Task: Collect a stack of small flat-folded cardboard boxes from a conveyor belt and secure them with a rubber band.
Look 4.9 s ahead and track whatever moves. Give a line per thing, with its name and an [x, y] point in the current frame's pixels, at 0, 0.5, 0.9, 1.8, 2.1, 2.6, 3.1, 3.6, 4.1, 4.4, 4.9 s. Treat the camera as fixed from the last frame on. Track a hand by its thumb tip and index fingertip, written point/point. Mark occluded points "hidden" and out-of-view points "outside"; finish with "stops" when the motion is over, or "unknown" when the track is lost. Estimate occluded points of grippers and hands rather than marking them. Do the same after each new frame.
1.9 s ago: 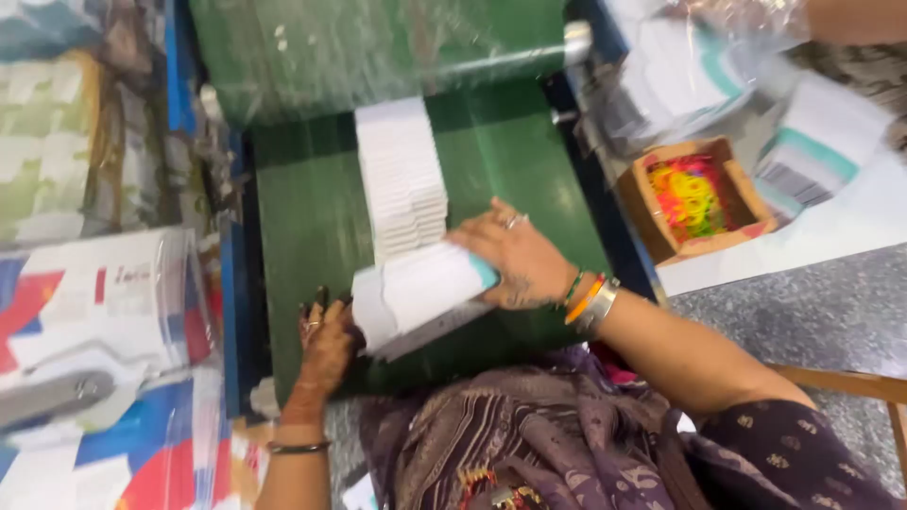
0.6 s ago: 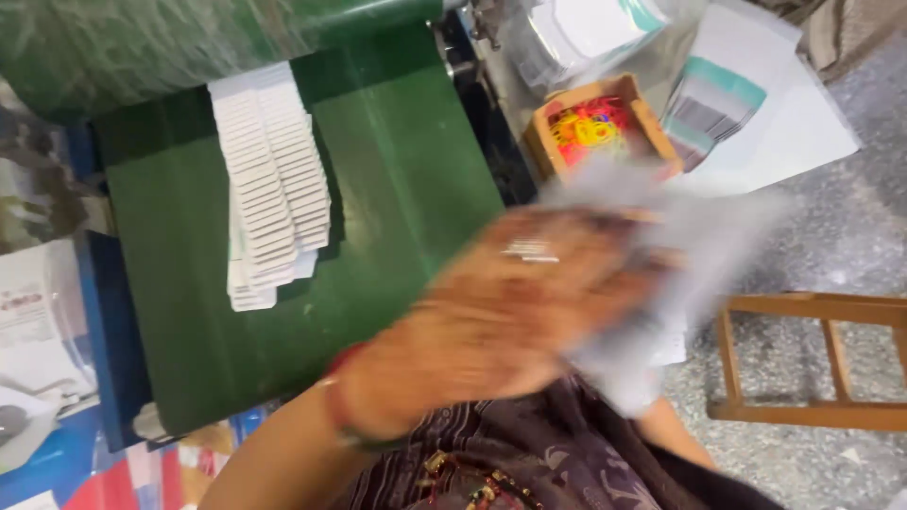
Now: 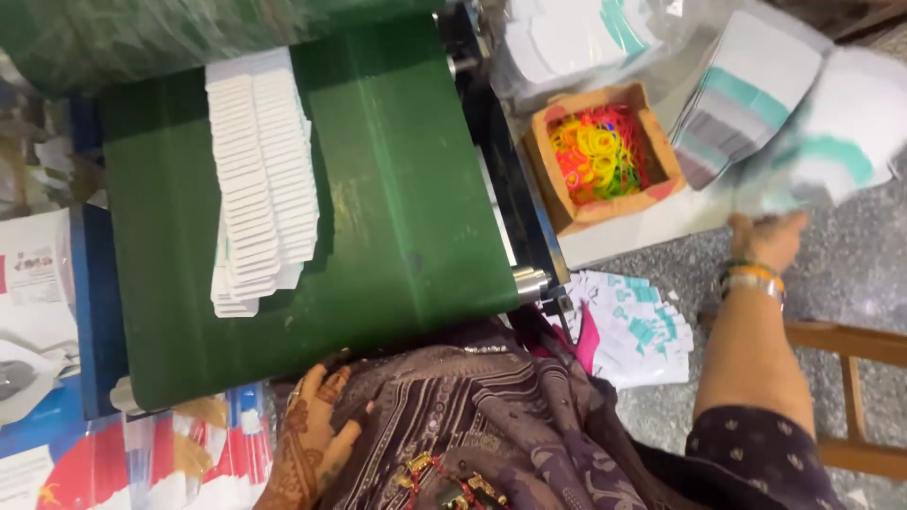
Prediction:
stack of white and teal folded boxes: [833, 139] [710, 117] stops
stack of white and teal folded boxes: [262, 177] [262, 177] [262, 177] [262, 177] [262, 177] [262, 177] [305, 244] [332, 187] [364, 240] [360, 300] [306, 265]
yellow rubber band: hidden hidden hidden [606, 121] [541, 183] [356, 395] [380, 308] hidden hidden hidden hidden
left hand: [353, 419]/[338, 369] [366, 419]/[372, 366] [357, 425]/[356, 373] [356, 397]/[357, 348] [435, 305]/[401, 237] [340, 415]/[339, 397] [283, 333]/[284, 322] [222, 140]/[278, 132] [322, 210]/[318, 197] [297, 253]/[331, 245] [327, 333]/[224, 218]
right hand: [732, 218]/[789, 211] [589, 136]/[589, 125] [562, 149]/[567, 135] [608, 115]/[619, 120] [513, 194]/[510, 188] [373, 403]/[378, 405] [370, 287]/[375, 284] [329, 106]/[290, 132] [344, 177]/[326, 191] [352, 251]/[353, 224] [336, 334]/[327, 234]

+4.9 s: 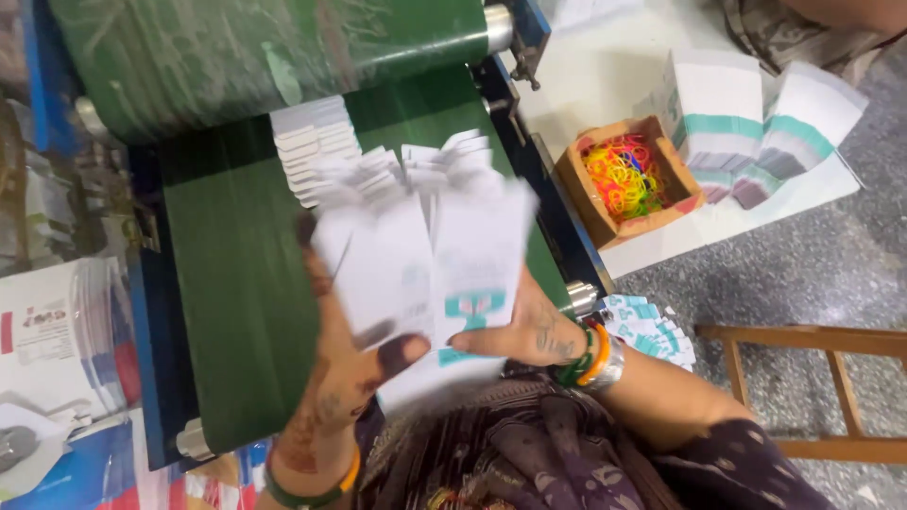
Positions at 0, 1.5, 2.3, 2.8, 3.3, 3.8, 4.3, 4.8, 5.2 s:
stack of white and teal folded boxes: [422, 276] [392, 286] [357, 331] [408, 328] [438, 309] [493, 363] outside [791, 101] [791, 101]
yellow rubber band: hidden [452, 201] [421, 237] hidden hidden hidden hidden hidden hidden
left hand: [446, 340]/[349, 233] [410, 304]/[388, 223] [310, 331]/[289, 277] [390, 351]/[338, 282] [420, 374]/[365, 267] [413, 387]/[431, 347] [485, 362]/[496, 308] [435, 405]/[439, 358] [420, 445]/[426, 396]
right hand: [456, 341]/[450, 246] [461, 292]/[433, 221] [445, 314]/[403, 249] [453, 329]/[408, 260] [550, 311]/[541, 211] [530, 322]/[516, 275] [832, 260]/[898, 233] [736, 167]/[737, 149] [652, 165]/[664, 164]

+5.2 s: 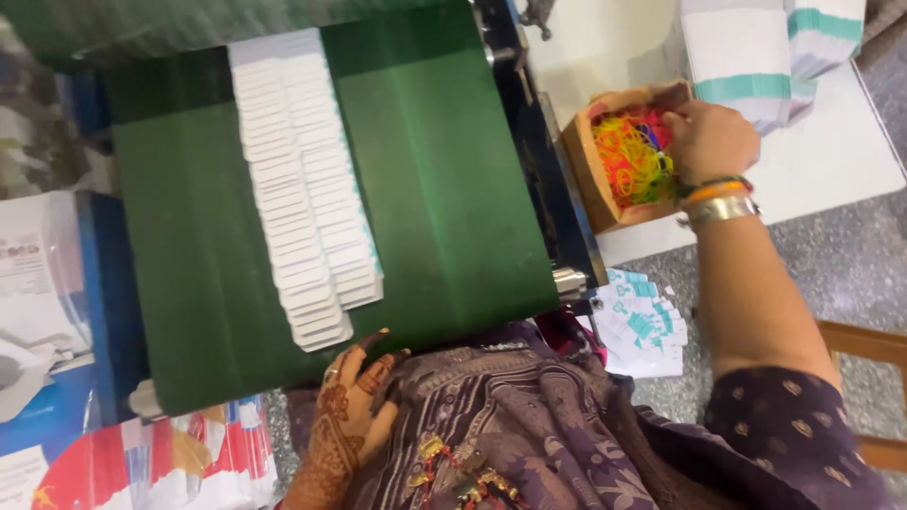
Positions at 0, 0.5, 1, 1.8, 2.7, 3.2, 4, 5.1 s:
stack of white and teal folded boxes: [305, 187] [305, 187] [305, 187] [324, 163] [336, 186] [342, 186] [368, 210] [398, 246]
yellow rubber band: hidden [460, 324] [463, 292] hidden hidden hidden hidden hidden
left hand: [394, 398]/[401, 351] [442, 347]/[443, 325] [395, 370]/[374, 333] [332, 172]/[299, 142] [339, 191]/[309, 164] [308, 176]/[346, 160] [325, 128]/[313, 134] [397, 312]/[315, 213]
right hand: [665, 117]/[679, 117] [466, 328]/[462, 323] [463, 320]/[437, 297] [395, 141]/[386, 128] [401, 166]/[398, 157] [426, 138]/[384, 164] [369, 120]/[355, 131] [437, 308]/[422, 258]

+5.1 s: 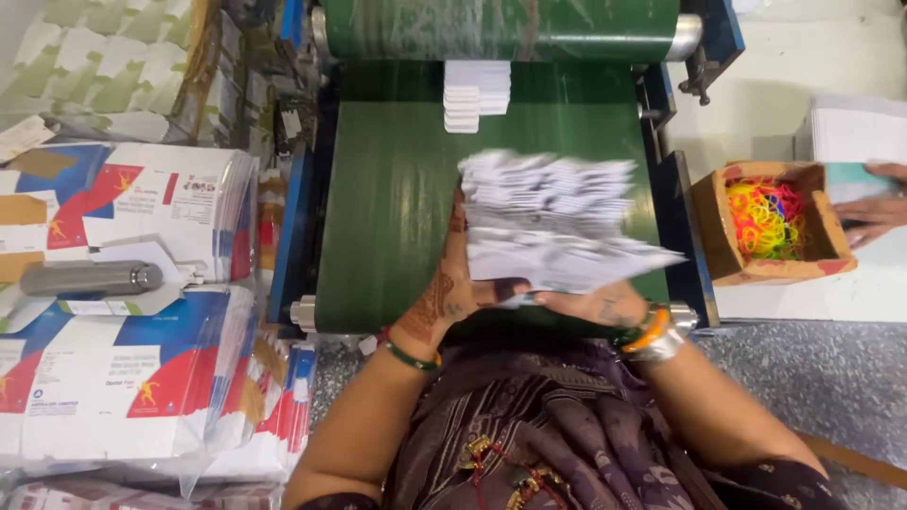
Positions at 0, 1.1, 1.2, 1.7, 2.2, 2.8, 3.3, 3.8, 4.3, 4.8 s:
stack of white and teal folded boxes: [550, 227] [510, 230] [502, 221] [486, 213] [478, 218] [507, 233] [508, 245] [728, 318] outside [885, 158]
yellow rubber band: hidden [609, 154] [672, 151] [532, 176] [535, 169] hidden hidden hidden hidden hidden
left hand: [532, 283]/[478, 186] [514, 265]/[513, 177] [508, 257]/[507, 166] [527, 218]/[501, 150] [382, 245]/[390, 214] [490, 278]/[490, 173] [428, 317]/[402, 226] [715, 359]/[737, 228] [517, 316]/[507, 288] [550, 336]/[548, 309]
right hand: [540, 304]/[537, 257] [595, 177]/[604, 144] [662, 168]/[662, 168] [520, 235]/[513, 168] [509, 248]/[502, 169] [517, 274]/[515, 182] [636, 288]/[664, 172] [627, 296]/[679, 240] [874, 333]/outside [777, 206]/[786, 203]

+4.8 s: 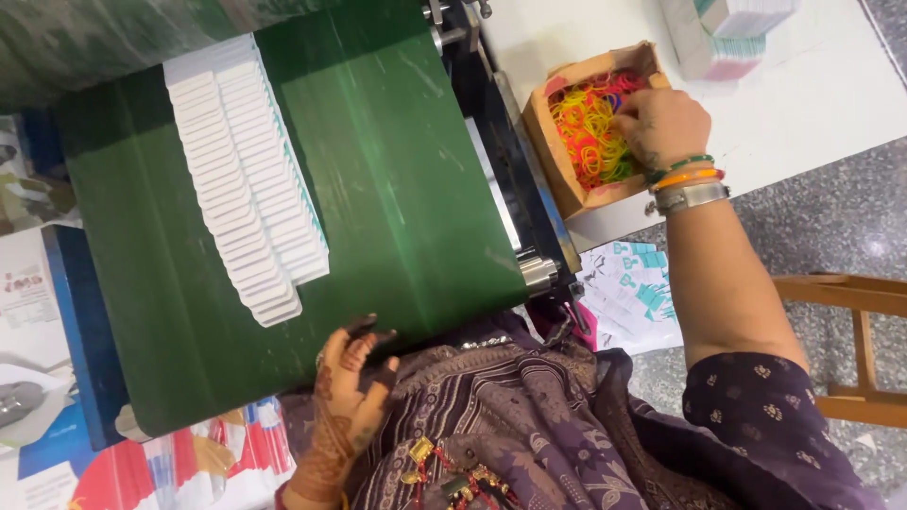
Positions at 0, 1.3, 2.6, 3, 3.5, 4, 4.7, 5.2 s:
stack of white and teal folded boxes: [248, 177] [248, 177] [279, 211] [278, 208] [275, 206] [303, 197] [282, 222] [305, 212]
left hand: [390, 362]/[384, 333] [280, 372]/[250, 340] [266, 256]/[243, 220] [264, 258]/[240, 221] [265, 266]/[241, 228] [252, 216]/[272, 194] [231, 258]/[262, 216] [234, 139]/[267, 135]
right hand: [616, 117]/[625, 109] [365, 273]/[383, 244] [330, 214]/[341, 192] [330, 220]/[339, 197] [333, 227]/[342, 203] [342, 174]/[328, 180] [343, 193]/[322, 199] [282, 99]/[245, 135]

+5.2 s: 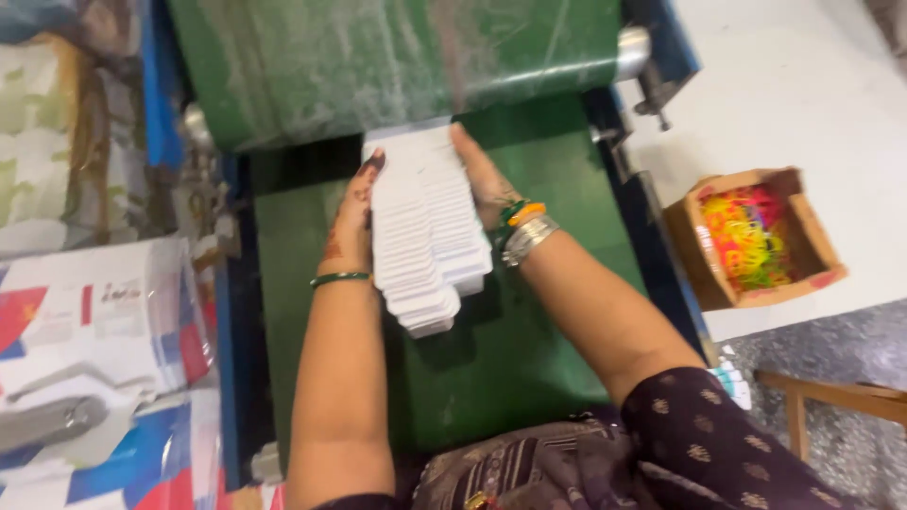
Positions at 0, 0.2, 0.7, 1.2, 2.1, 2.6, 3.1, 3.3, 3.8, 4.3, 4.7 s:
stack of white and teal folded boxes: [425, 227] [413, 242] [488, 306] [525, 359] [431, 285] [446, 281] [418, 278] [421, 282] [410, 278] [448, 285] [450, 313]
left hand: [375, 154]/[393, 157] [373, 175]/[380, 175] [446, 261]/[431, 235] [519, 379]/[453, 284] [445, 322]/[417, 228] [450, 308]/[433, 227] [476, 264]/[434, 194] [436, 274]/[435, 240] [347, 301]/[343, 256] [441, 327]/[422, 240] [388, 402]/[306, 296]
right hand: [456, 123]/[408, 148] [435, 152]/[412, 168] [506, 240]/[490, 225] [560, 373]/[516, 312] [479, 307]/[441, 222] [562, 212]/[543, 182] [478, 289]/[452, 224] [471, 301]/[442, 234] [464, 304]/[428, 225] [526, 304]/[481, 222] [572, 321]/[560, 209]

